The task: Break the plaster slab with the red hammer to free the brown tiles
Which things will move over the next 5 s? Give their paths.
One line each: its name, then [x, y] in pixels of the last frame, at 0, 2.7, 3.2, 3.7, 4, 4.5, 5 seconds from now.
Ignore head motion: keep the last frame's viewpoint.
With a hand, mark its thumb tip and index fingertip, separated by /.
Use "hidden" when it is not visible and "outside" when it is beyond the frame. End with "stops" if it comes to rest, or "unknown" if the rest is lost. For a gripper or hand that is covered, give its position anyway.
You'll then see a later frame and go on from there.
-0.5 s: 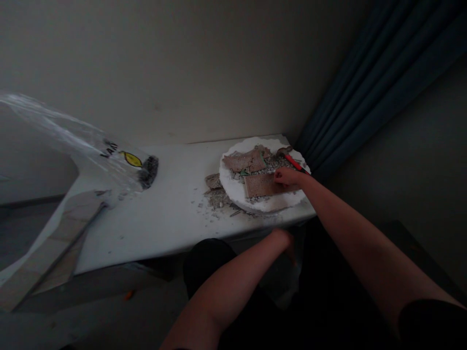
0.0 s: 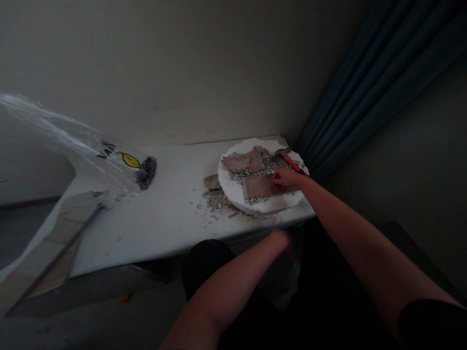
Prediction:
right hand: [275, 182]/[275, 186] [273, 175]/[273, 175] [272, 182]/[272, 182] stops

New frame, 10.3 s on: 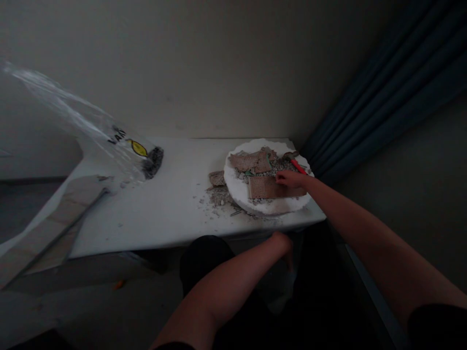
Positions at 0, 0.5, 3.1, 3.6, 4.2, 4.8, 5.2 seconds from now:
right hand: [278, 182]/[277, 185] [279, 184]/[277, 186] [283, 174]/[279, 177] [243, 211]/[247, 211] [277, 183]/[276, 182] stops

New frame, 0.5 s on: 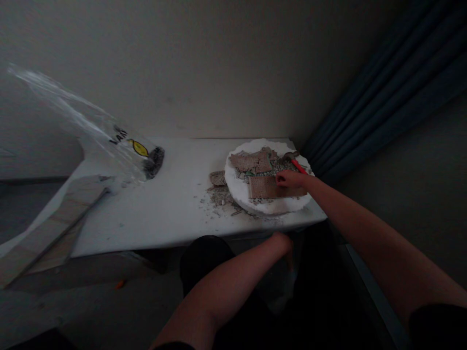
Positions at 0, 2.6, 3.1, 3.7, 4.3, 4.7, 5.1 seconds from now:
right hand: [279, 184]/[278, 186] [283, 174]/[279, 177] [244, 211]/[248, 211] [277, 183]/[276, 182] stops

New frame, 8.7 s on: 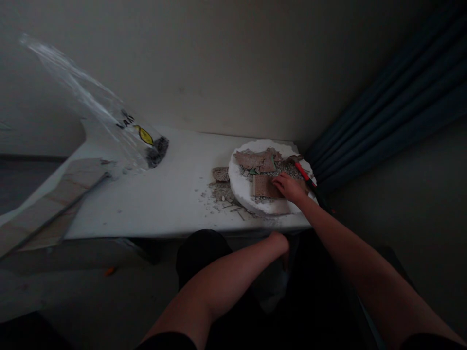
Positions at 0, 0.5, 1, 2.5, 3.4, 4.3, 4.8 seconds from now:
right hand: [276, 183]/[271, 184] [263, 191]/[260, 193] [270, 181]/[269, 181] [273, 184]/[272, 185] [274, 184]/[272, 186] [277, 182]/[273, 183] [261, 199]/[262, 201]

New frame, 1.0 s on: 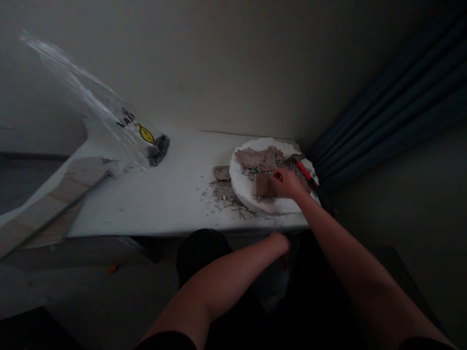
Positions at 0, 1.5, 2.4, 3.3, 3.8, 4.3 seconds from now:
right hand: [272, 180]/[270, 180] [275, 183]/[274, 184] [276, 183]/[274, 185] [278, 181]/[274, 182] [263, 198]/[264, 200] [279, 220]/[276, 216]

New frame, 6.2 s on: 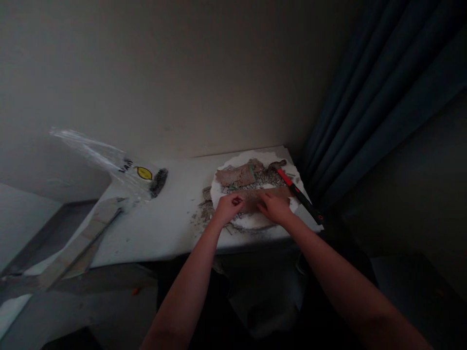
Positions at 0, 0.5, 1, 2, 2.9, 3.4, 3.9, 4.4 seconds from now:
red and black hammer: [288, 182] [288, 182] [288, 182] [288, 182] [288, 182] [288, 178] [271, 198] [269, 202]
left hand: [243, 202]/[244, 201] [247, 193]/[248, 193] stops
right hand: [258, 205]/[258, 200] [257, 205]/[257, 200] [257, 205]/[258, 200] [257, 205]/[258, 200] [282, 191]/[286, 184] [293, 191]/[295, 179] [282, 220]/[281, 196] [282, 224]/[274, 202]

